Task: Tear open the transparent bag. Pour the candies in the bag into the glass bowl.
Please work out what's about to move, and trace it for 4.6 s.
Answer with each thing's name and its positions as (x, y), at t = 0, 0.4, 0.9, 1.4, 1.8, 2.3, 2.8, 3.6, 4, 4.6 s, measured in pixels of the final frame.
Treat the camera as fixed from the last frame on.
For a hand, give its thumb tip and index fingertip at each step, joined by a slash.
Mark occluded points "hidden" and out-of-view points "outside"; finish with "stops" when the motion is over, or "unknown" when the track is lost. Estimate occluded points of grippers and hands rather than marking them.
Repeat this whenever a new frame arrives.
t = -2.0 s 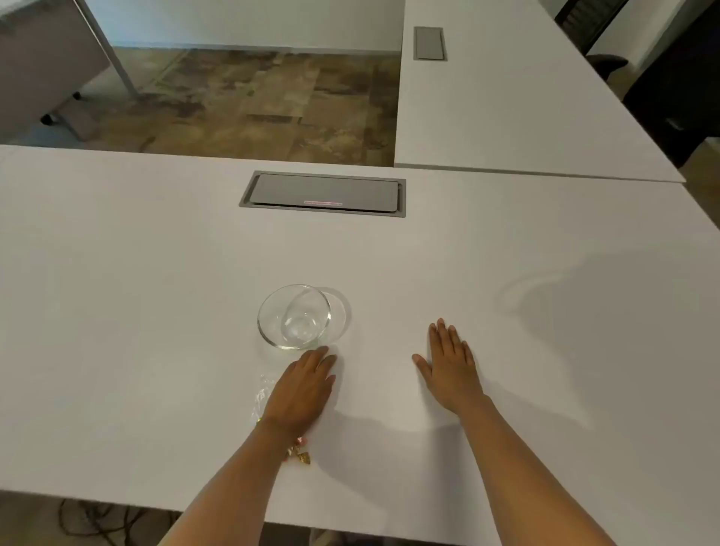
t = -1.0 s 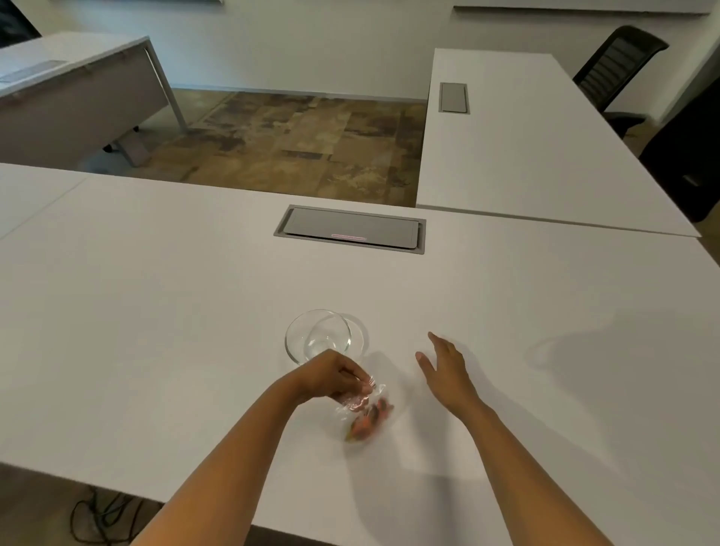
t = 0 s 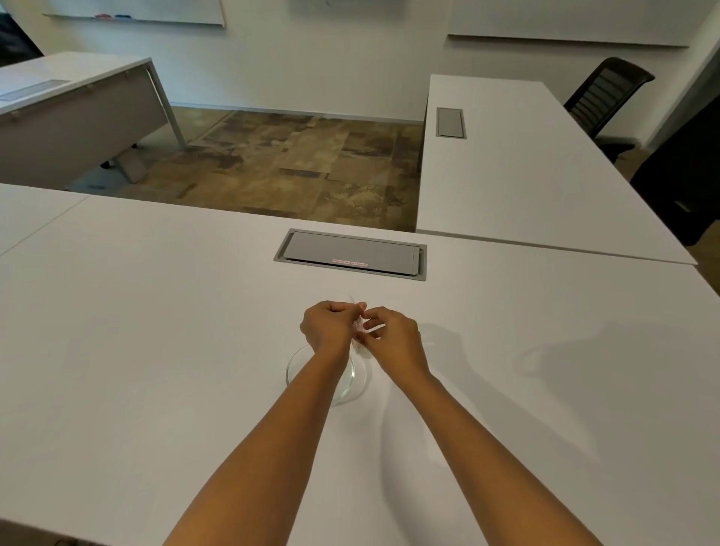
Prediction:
transparent plastic bag: (360, 331) (358, 335) (358, 339) (359, 340) (359, 340) (362, 344) (365, 339) (363, 319) (366, 316) (350, 338)
bunch of orange and gold wrapped candies: (368, 348) (358, 344) (358, 354) (356, 354) (357, 353) (362, 353) (364, 347) (361, 323) (375, 322) (364, 343)
left hand: (363, 303)/(354, 308) (369, 302)/(354, 311) (364, 319)/(356, 311) (363, 318)/(356, 314) (361, 319)/(354, 315) (361, 325)/(360, 311) (360, 313)/(358, 305) (357, 301)/(360, 287) (347, 293)/(359, 284) (319, 320)/(319, 317)
right hand: (353, 328)/(363, 315) (366, 322)/(364, 318) (367, 323)/(368, 319) (369, 321)/(368, 319) (368, 326)/(366, 319) (369, 320)/(370, 322) (375, 320)/(377, 312) (405, 307)/(407, 300) (393, 308)/(380, 311) (383, 318)/(378, 315)

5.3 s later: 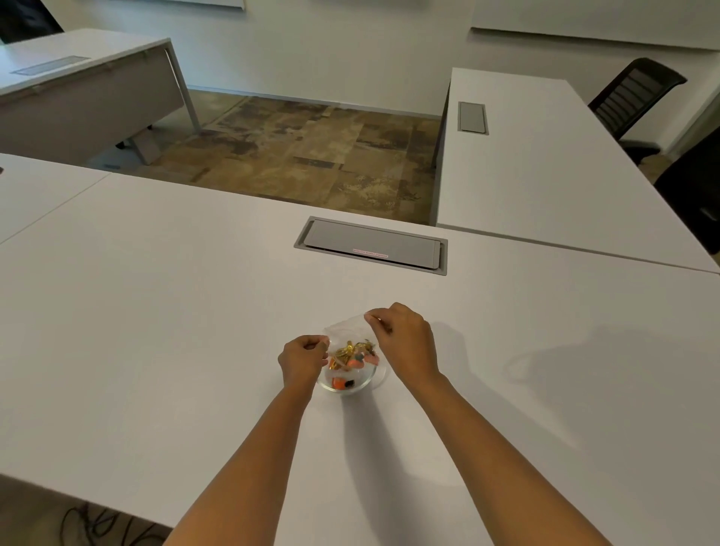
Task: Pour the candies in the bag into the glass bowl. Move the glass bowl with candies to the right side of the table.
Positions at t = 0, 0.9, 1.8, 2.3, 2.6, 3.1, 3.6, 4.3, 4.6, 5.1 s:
transparent plastic bag: (350, 341) (368, 328) (348, 439) (334, 441) (336, 445) (339, 440) stops
glass bowl: (345, 367) (345, 367) (345, 367) (345, 367) (345, 367) (345, 367) (345, 360) (451, 311) (521, 316) (549, 332)
bunch of orange and gold wrapped candies: (351, 359) (345, 375) (345, 375) (345, 375) (345, 375) (345, 375) (344, 370) (454, 319) (526, 321) (557, 336)
left hand: (323, 342)/(324, 340) (329, 312)/(331, 312) (311, 415)/(315, 404) (294, 425)/(299, 410) (298, 425)/(299, 409) (303, 366)/(301, 355) (313, 347)/(318, 342) (416, 296)/(421, 290) (487, 302)/(486, 296) (520, 319)/(516, 314)
right hand: (372, 312)/(371, 309) (391, 321)/(395, 323) (384, 426)/(378, 426) (372, 436)/(367, 430) (364, 442)/(374, 421) (347, 405)/(384, 356) (333, 397)/(364, 347) (446, 341)/(474, 303) (520, 345)/(540, 307) (552, 361)/(566, 326)

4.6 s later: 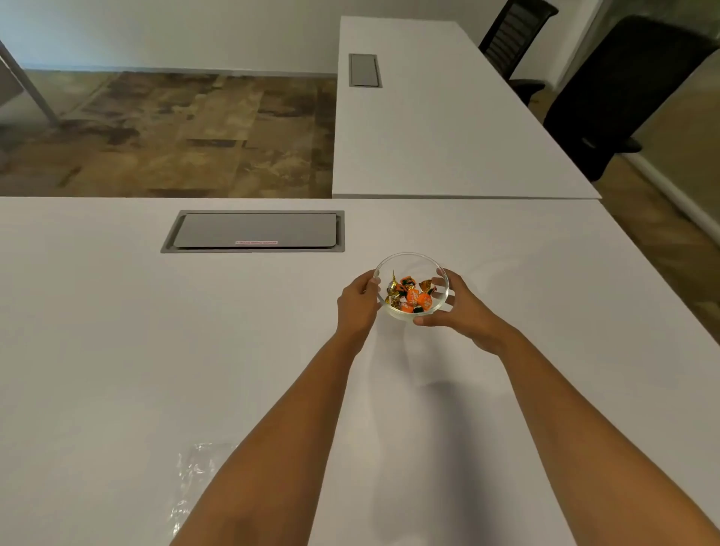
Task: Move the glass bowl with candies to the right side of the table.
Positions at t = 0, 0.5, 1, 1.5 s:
glass bowl: (412, 286) (451, 292) (456, 292) (458, 292)
bunch of orange and gold wrapped candies: (411, 295) (451, 299) (457, 298) (459, 297)
left hand: (374, 279)/(376, 271) (417, 287)/(415, 281) (421, 290)/(423, 282) (425, 290)/(424, 282)
right hand: (414, 319)/(432, 271) (453, 325)/(465, 283) (460, 325)/(471, 283) (464, 324)/(475, 281)

